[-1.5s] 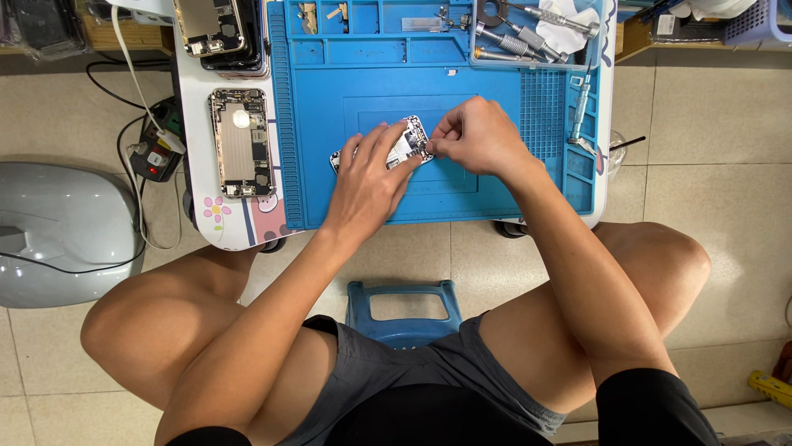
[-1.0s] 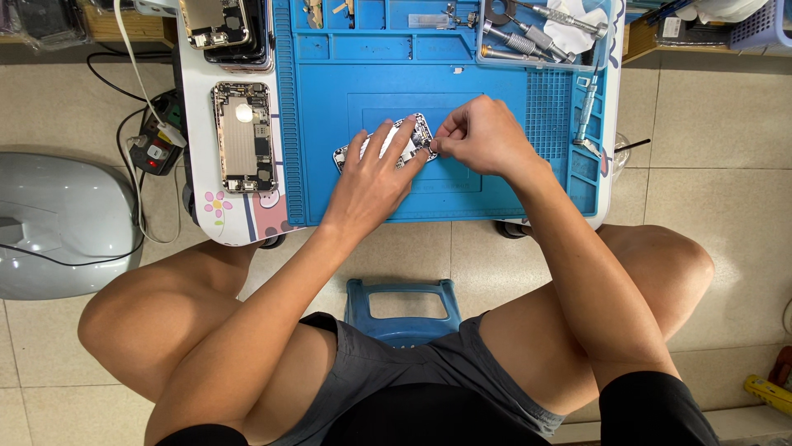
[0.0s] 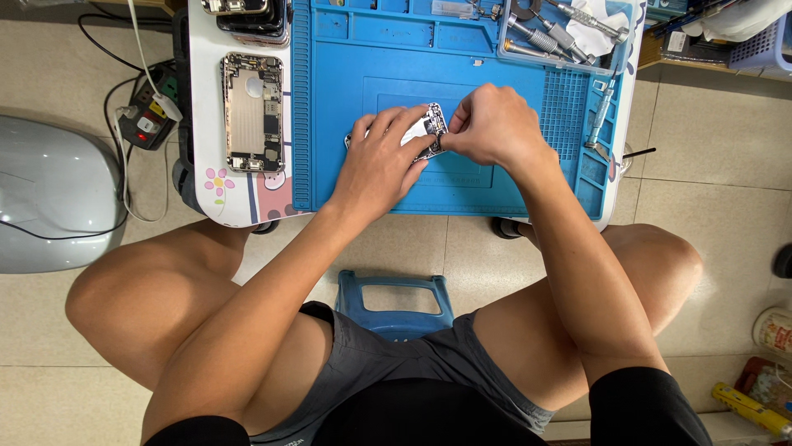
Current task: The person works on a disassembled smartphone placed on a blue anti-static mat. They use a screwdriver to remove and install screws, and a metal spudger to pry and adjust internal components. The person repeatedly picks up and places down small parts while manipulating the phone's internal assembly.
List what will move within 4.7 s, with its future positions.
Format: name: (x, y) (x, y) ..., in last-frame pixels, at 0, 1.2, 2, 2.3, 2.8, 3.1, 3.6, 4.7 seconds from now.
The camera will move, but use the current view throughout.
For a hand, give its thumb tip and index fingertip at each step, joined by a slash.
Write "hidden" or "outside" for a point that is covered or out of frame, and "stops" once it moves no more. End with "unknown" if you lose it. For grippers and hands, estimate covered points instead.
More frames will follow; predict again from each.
opened smartphone chassis with exposed logic board: (396, 138) (401, 135) (401, 136) (404, 134) (406, 142) (411, 148) (416, 158) (421, 162)
left hand: (422, 162)/(431, 143) (423, 157)/(436, 137) (407, 151)/(440, 140) (421, 154)/(438, 144) (421, 164)/(439, 100) (433, 151)/(425, 72) (447, 144)/(438, 109) (451, 136)/(445, 113)
right hand: (448, 137)/(458, 138) (443, 142)/(456, 139) (453, 137)/(453, 140) (470, 138)/(452, 144) (455, 136)/(452, 134) (456, 127)/(451, 133) (460, 124)/(456, 131) (458, 129)/(448, 122)

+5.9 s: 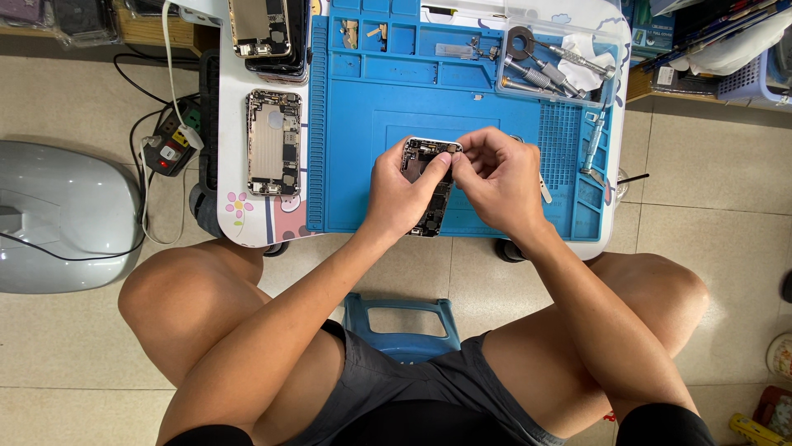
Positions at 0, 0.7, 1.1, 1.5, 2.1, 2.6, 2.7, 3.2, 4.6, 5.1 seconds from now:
tiny metal phone bracket: (478, 97) (478, 97) (478, 97) (478, 97) (478, 97) (478, 97) (478, 97) (478, 97) hidden (479, 145)
left hand: (447, 154)/(445, 159) (446, 155)/(443, 161) (444, 159)/(439, 164) (446, 162)/(444, 165) (444, 155)/(446, 162) (442, 151)/(438, 167) (442, 148)/(437, 167) (445, 142)/(442, 160) (450, 162)/(438, 142) (453, 174)/(445, 146)
right hand: (459, 154)/(455, 152) (459, 156)/(443, 152) (456, 159)/(441, 154) (451, 159)/(444, 156) (459, 155)/(452, 153) (451, 152)/(452, 153) (449, 151)/(451, 156) (467, 156)/(451, 144) (479, 106)/(484, 112) (489, 135)/(490, 140)

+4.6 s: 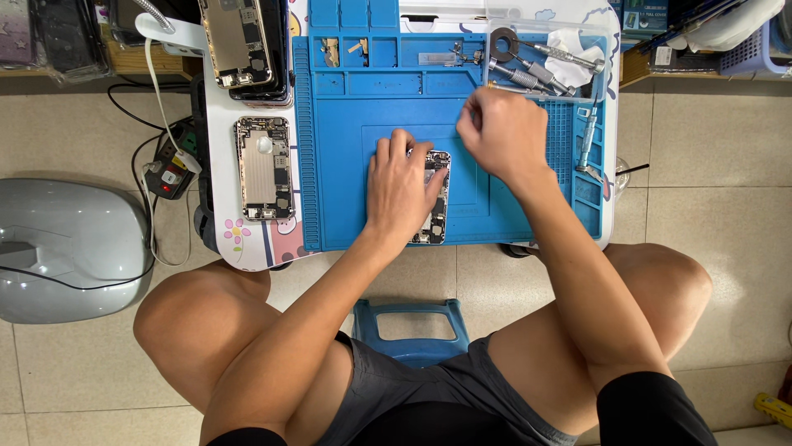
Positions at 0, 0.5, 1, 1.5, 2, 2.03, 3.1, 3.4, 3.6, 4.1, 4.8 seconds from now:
left hand: (443, 171)/(429, 153) (446, 184)/(436, 157) (445, 191)/(438, 165) (445, 196)/(437, 165) (444, 196)/(436, 164) (444, 196)/(435, 164) (443, 196)/(435, 163) (442, 196)/(435, 164) (443, 198)/(434, 164) (438, 197)/(433, 166) (446, 207)/(435, 163)
right hand: (467, 113)/(473, 118) (480, 142)/(482, 147) (477, 150)/(477, 147) (451, 151)/(454, 153) (448, 157)/(449, 156) (447, 157)/(448, 156) (445, 158)/(445, 155) (445, 157)/(446, 157) (446, 156)/(446, 156) (442, 155)/(448, 155) (451, 164)/(447, 153)

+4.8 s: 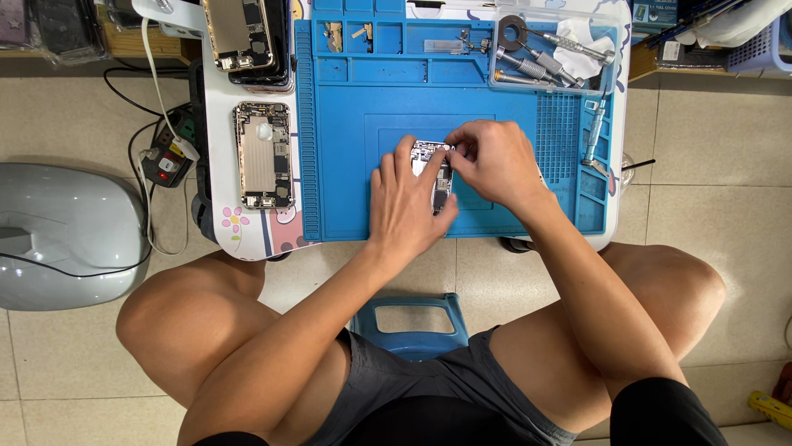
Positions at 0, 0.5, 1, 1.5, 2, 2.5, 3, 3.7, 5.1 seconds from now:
opened smartphone chassis with exposed logic board: (428, 188) (429, 189) (417, 174) (410, 173) (406, 177) (401, 178) (406, 175) stops
blue-silver precision screwdriver: (594, 133) (594, 133) (601, 122) (540, 124) (502, 113) (508, 107) (537, 149) (550, 159) (525, 142)
left hand: (449, 198)/(439, 154) (450, 198)/(449, 164) (429, 196)/(449, 166) (422, 199)/(445, 174) (419, 200)/(440, 171) (428, 158)/(429, 137) (467, 160)/(469, 144) (473, 169)/(474, 161) (439, 190)/(434, 165)
right hand: (455, 155)/(451, 144) (498, 128)/(498, 117) (595, 132)/(601, 111) (520, 114)/(521, 102) (494, 107)/(488, 95) (501, 101)/(487, 95) (509, 141)/(509, 139) (518, 151)/(515, 151) (497, 135)/(497, 143)

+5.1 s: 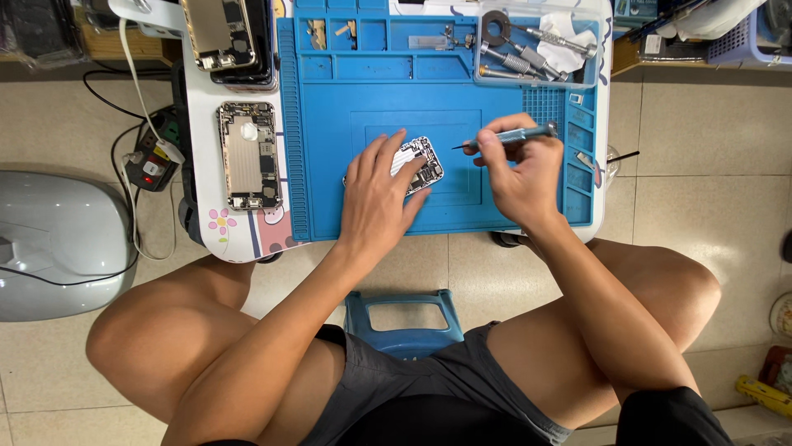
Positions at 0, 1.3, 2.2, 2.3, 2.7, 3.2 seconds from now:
blue-silver precision screwdriver: (509, 136) (466, 150) stops
left hand: (426, 187)/(420, 161) (424, 186)/(429, 171) (424, 187)/(430, 173) stops
right hand: (481, 130)/(481, 138) (444, 153)/(450, 154) (443, 157)/(447, 155) stops

